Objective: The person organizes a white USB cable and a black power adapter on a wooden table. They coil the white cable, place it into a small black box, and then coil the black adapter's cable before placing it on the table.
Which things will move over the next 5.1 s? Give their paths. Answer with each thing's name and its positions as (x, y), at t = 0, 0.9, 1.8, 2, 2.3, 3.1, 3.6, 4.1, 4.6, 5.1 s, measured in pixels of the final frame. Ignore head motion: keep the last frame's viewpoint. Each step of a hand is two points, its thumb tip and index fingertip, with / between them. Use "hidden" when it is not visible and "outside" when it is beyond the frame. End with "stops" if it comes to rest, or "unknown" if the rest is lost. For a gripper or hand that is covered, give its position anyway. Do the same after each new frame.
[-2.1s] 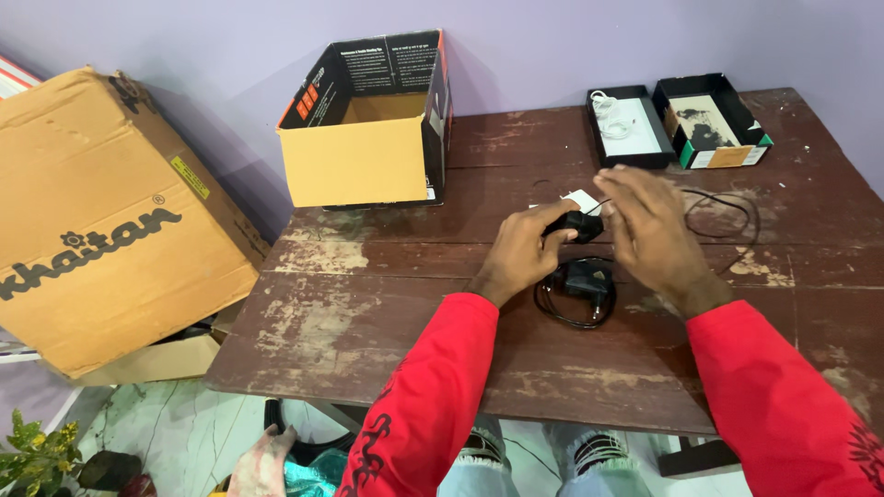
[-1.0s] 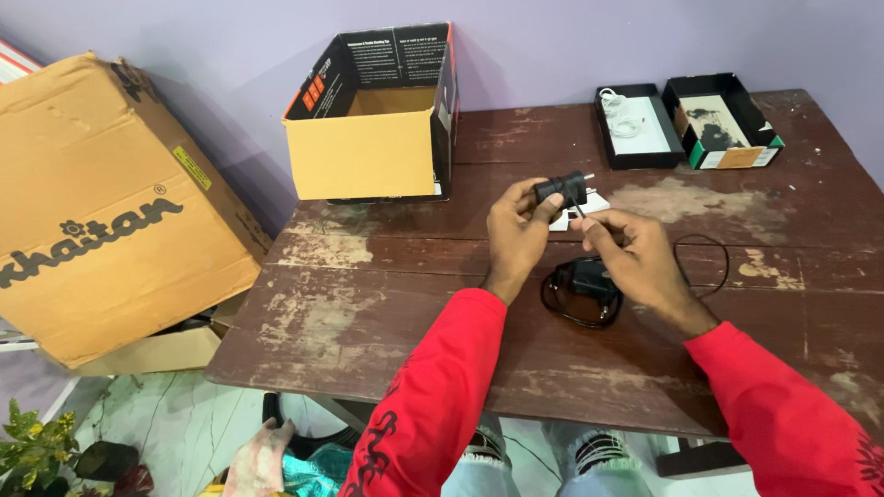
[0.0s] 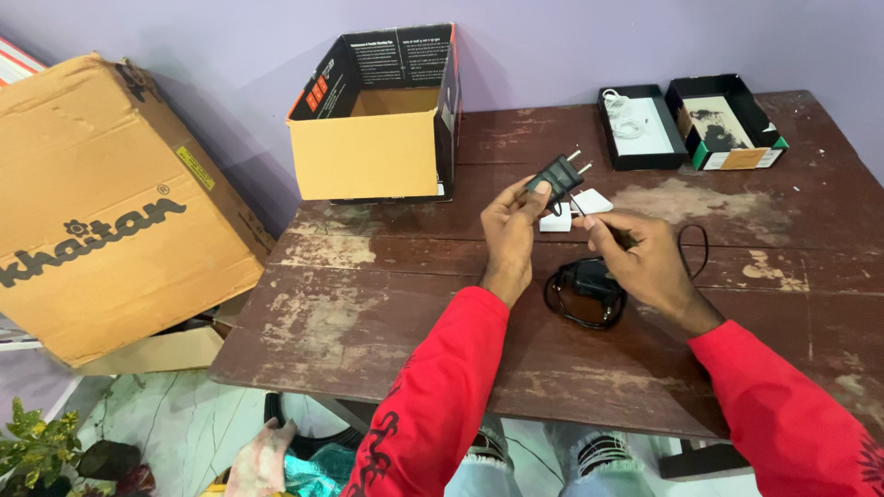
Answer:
black two-pin power adapter with cable: (555, 179) (582, 184) (607, 245) (606, 247) (601, 231) (572, 199) (572, 193) (553, 180) (581, 192) (596, 216)
left hand: (544, 189)/(541, 177) (560, 189)/(569, 176) (597, 241)/(610, 226) (603, 252)/(609, 227) (599, 237)/(601, 213) (557, 199)/(557, 184) (555, 201)/(557, 186) (536, 191)/(542, 178) (556, 191)/(573, 180) (575, 211)/(592, 198)
right hand: (591, 226)/(577, 222) (603, 220)/(597, 215) (622, 236)/(628, 226) (618, 237)/(625, 227) (626, 218)/(623, 214) (582, 236)/(572, 236) (587, 235)/(576, 233) (597, 226)/(587, 221) (609, 219)/(609, 214) (628, 220)/(627, 211)

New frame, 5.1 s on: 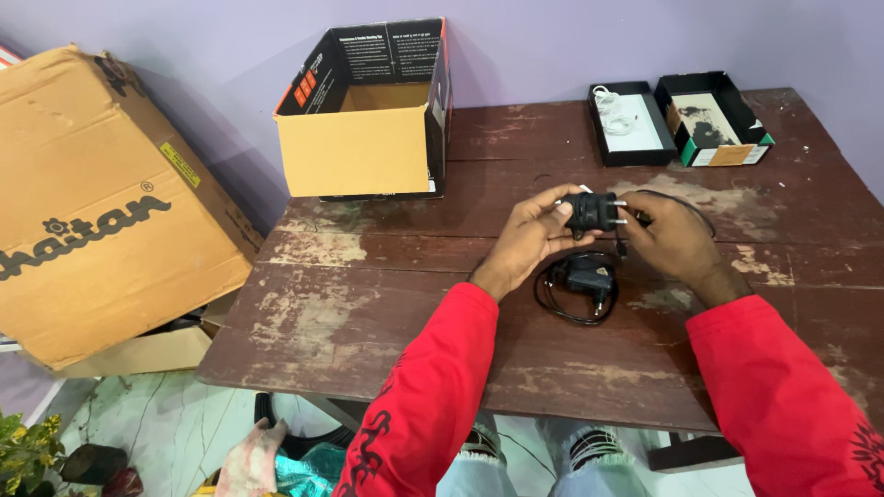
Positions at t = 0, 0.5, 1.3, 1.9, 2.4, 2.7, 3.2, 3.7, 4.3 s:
black two-pin power adapter with cable: (587, 211) (598, 238) (586, 217) (568, 201) (560, 199) (556, 198) (552, 193) (539, 190) (533, 186)
left hand: (567, 206)/(583, 193) (584, 232)/(595, 218) (571, 224)/(582, 198) (559, 209)/(560, 185) (543, 223)/(552, 189) (552, 214)/(548, 195) (543, 211)/(540, 172) (533, 208)/(531, 177) (524, 190)/(515, 172)
right hand: (619, 215)/(618, 206) (610, 225)/(608, 216) (609, 217)/(609, 211) (617, 211)/(607, 184) (601, 217)/(593, 191) (603, 220)/(592, 197) (598, 214)/(590, 189) (619, 200)/(624, 164) (570, 230)/(564, 215)

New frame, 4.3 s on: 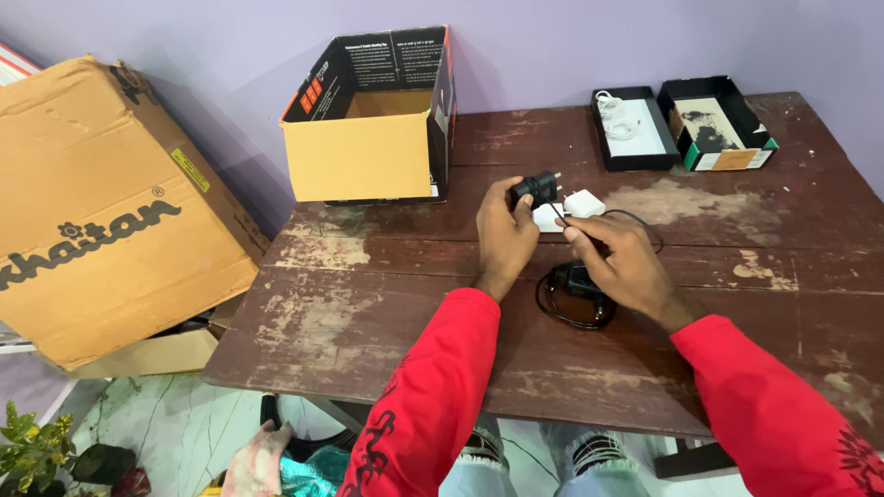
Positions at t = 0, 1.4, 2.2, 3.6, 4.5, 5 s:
black two-pin power adapter with cable: (535, 191) (589, 233) (558, 196) (580, 204) (596, 226) (577, 214)
left hand: (526, 194)/(517, 177) (574, 225)/(589, 216) (546, 211)/(548, 180) (558, 198)/(574, 190) (581, 227)/(583, 208) (562, 212)/(565, 201)
right hand: (571, 234)/(566, 219) (616, 229)/(619, 220) (610, 214)/(610, 207) (597, 229)/(590, 226) (611, 215)/(607, 211) (608, 208)/(599, 204)

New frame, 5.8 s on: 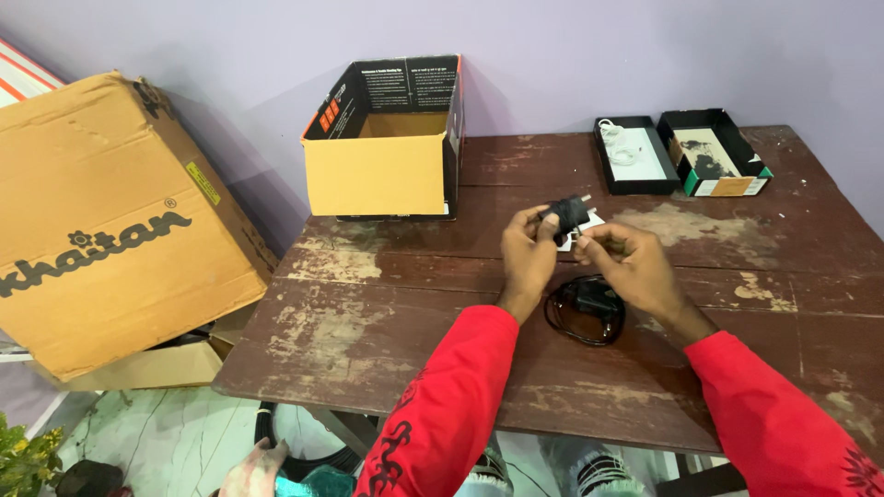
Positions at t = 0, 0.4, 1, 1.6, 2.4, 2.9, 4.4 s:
black two-pin power adapter with cable: (566, 214) (568, 213) (564, 228) (550, 239) (553, 252) (558, 258) (563, 264)
left hand: (552, 217)/(549, 209) (549, 215)/(556, 208) (550, 208)/(564, 207) (529, 207)/(548, 223) (552, 241)/(568, 225) (561, 242)/(576, 230) (563, 226)/(577, 234)
right hand: (585, 243)/(578, 237) (589, 236)/(587, 223) (588, 244)/(585, 230) (575, 258)/(571, 242) (583, 254)/(587, 221) (578, 258)/(569, 229) (576, 265)/(575, 240)

